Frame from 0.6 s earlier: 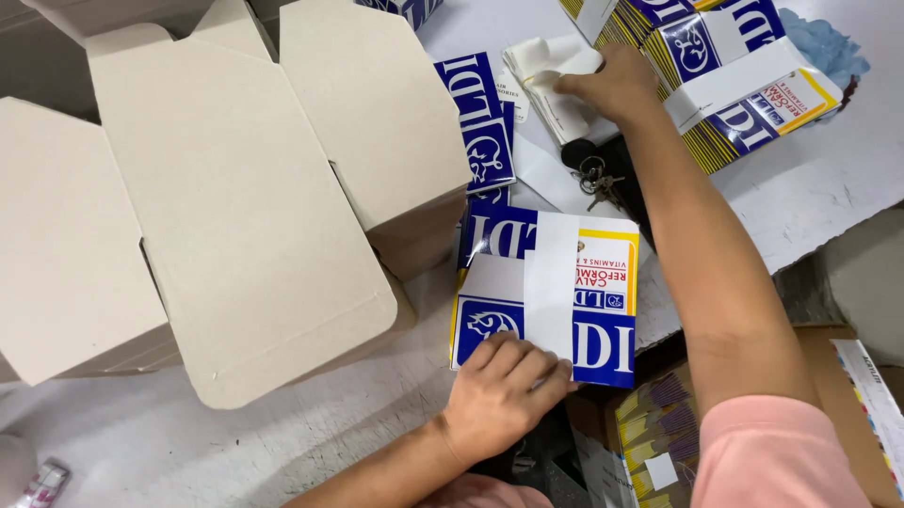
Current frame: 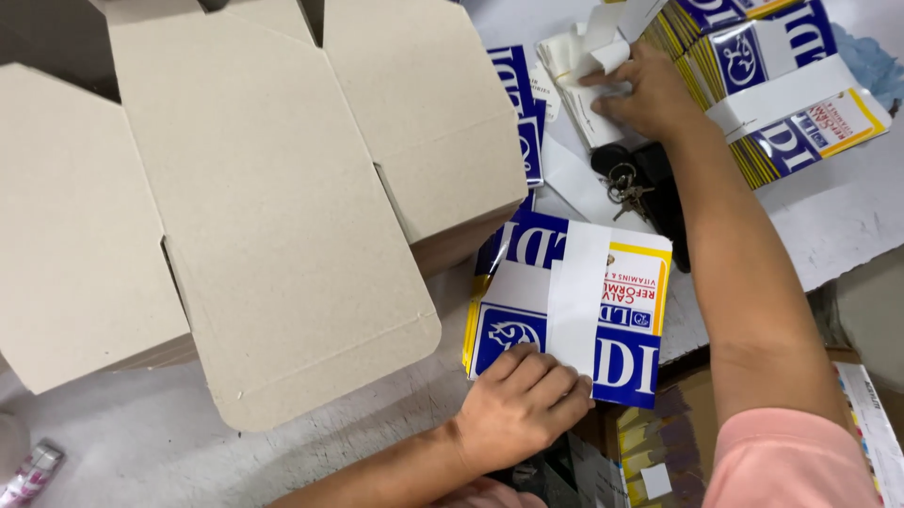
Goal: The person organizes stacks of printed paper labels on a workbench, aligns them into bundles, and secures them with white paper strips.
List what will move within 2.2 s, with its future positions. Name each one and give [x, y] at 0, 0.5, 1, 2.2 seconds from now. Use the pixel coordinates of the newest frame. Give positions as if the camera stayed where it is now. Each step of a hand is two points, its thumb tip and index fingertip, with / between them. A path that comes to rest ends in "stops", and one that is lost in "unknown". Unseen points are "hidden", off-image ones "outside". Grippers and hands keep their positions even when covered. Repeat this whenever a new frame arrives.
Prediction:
small white paper slip: [606, 58] [596, 61] hidden [593, 401]
left hand: [572, 402]/[581, 391] [588, 411]/[581, 390] [586, 415]/[592, 383] [577, 381]/[619, 375]

